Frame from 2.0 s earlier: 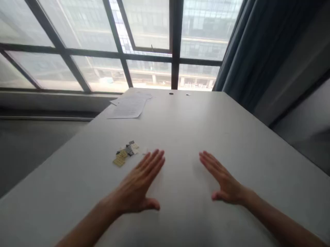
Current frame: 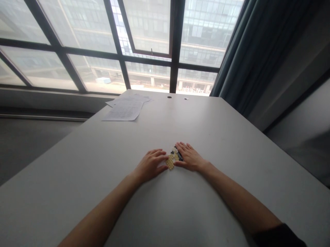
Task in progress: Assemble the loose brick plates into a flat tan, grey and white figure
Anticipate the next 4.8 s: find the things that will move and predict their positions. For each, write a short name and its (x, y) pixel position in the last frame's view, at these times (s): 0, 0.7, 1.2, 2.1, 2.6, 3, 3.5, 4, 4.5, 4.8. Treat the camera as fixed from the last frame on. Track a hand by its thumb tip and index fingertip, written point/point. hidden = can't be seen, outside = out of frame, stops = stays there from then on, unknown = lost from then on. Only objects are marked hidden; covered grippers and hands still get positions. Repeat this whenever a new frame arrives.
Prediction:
pile of small grey, white and tan brick plates: (175, 156) (175, 153) (171, 151) stops
long two-stud-wide tan plate: hidden hidden hidden (170, 167) (171, 169) (171, 167) (166, 169) (159, 166) (162, 173) (162, 173)
left hand: (167, 166)/(169, 158) (171, 162)/(167, 156) (168, 160)/(165, 153) (167, 169)/(167, 167) (165, 173)/(167, 174) (170, 176)/(172, 161) (165, 173)/(167, 161) (158, 172)/(161, 159) (162, 178)/(167, 167) (162, 178)/(167, 167)
right hand: (173, 164)/(175, 145) (181, 159)/(181, 148) (179, 165)/(176, 159) (172, 169)/(170, 166) (177, 170)/(175, 170) (170, 173)/(173, 167) (172, 172)/(171, 168) (179, 159)/(177, 153) (177, 158)/(171, 151) (177, 158)/(171, 151)

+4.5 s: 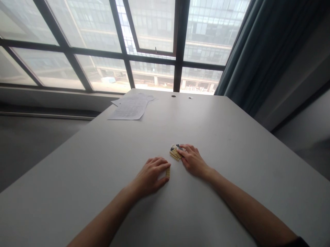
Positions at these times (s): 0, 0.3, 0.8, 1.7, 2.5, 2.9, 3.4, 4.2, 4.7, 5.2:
short rectangular tan plate: hidden hidden hidden hidden hidden (182, 153) (178, 154) (170, 164) stops
left hand: (167, 178)/(172, 167) (167, 178)/(172, 167) (167, 178)/(173, 169) (168, 177)/(172, 169) (168, 176)/(172, 169) (169, 176)/(172, 167) (169, 170)/(170, 158) (168, 171)/(172, 168) (168, 170)/(170, 167) (167, 172)/(173, 168)
right hand: (183, 158)/(176, 151) (182, 157)/(176, 150) (182, 158)/(175, 151) (181, 157)/(175, 151) (182, 157)/(177, 151) (183, 156)/(179, 149) (180, 156)/(175, 153) (168, 173)/(169, 162) (169, 172)/(170, 160) (169, 172)/(168, 162)

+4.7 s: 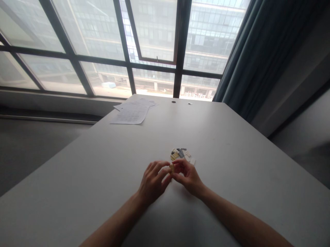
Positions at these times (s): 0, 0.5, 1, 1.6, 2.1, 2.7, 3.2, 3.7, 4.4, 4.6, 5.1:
short rectangular tan plate: (172, 168) (174, 168) (185, 158) (187, 165) hidden hidden hidden hidden hidden hidden hidden
thin tan strip plate: hidden hidden (175, 161) (175, 161) (175, 161) (173, 161) (171, 167) (170, 168) (168, 174) stops
left hand: (170, 174)/(172, 171) (170, 176)/(175, 172) (164, 168)/(167, 160) (168, 180)/(172, 176) (169, 178)/(174, 175) (170, 172)/(170, 160) (171, 171)/(171, 159) (171, 172)/(172, 161) (169, 181)/(169, 168) (169, 180)/(169, 168) (176, 179)/(176, 168)
right hand: (172, 176)/(173, 164) (172, 176)/(170, 166) (190, 155)/(181, 157) (190, 169)/(185, 162) (182, 163)/(179, 157) (177, 163)/(177, 165) (172, 169)/(169, 173) (171, 174)/(172, 174) (174, 179)/(171, 174) (174, 179)/(171, 172) (184, 165)/(179, 159)

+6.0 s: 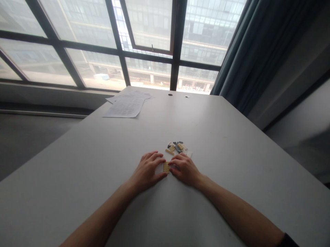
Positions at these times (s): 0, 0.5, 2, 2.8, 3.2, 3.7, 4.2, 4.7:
thin tan strip plate: (169, 152) (169, 152) (174, 156) (171, 168) stops
left hand: (165, 173)/(166, 162) (164, 167)/(165, 157) (165, 158)/(163, 157) (166, 175)/(167, 162) (166, 174)/(167, 162) (165, 173)/(166, 162) (167, 173)/(167, 159) (167, 169)/(168, 157)
right hand: (170, 169)/(168, 166) (173, 154)/(173, 154) (174, 158)/(170, 156) (170, 177)/(171, 162) (170, 176)/(171, 163) (168, 176)/(170, 163) (185, 149)/(180, 142) (180, 155)/(177, 149)

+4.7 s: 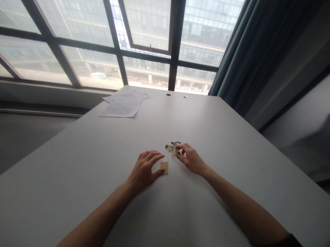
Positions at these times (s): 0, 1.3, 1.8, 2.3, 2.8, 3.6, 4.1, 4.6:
short rectangular tan plate: (175, 151) (178, 163) (180, 162) stops
small square tan plate: (170, 149) (170, 149) (170, 149) (169, 150) (170, 151) (175, 165) stops
left hand: (164, 169)/(165, 157) (166, 175)/(166, 159) (166, 172)/(164, 157) (166, 172)/(164, 157) unknown
right hand: (178, 155)/(174, 149) (181, 167)/(176, 160) (180, 151)/(176, 147) (170, 151)/(169, 148) (170, 152)/(168, 149) (174, 167)/(174, 162) (181, 167)/(178, 160) (174, 153)/(171, 149)

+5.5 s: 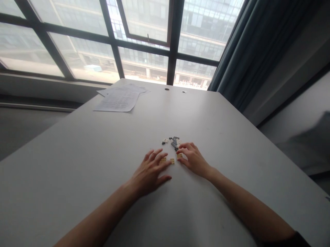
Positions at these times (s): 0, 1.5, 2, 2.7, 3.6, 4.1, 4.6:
short rectangular tan plate: (179, 156) (181, 158) (181, 159) (177, 160) (171, 161) stops
left hand: (169, 176)/(173, 163) (166, 171)/(166, 153) (164, 172)/(164, 156) (164, 169)/(165, 158) (163, 169)/(163, 158) stops
right hand: (178, 158)/(176, 155) (182, 160)/(180, 150) (183, 163)/(181, 155) (178, 166)/(177, 157) (172, 167)/(172, 158) stops

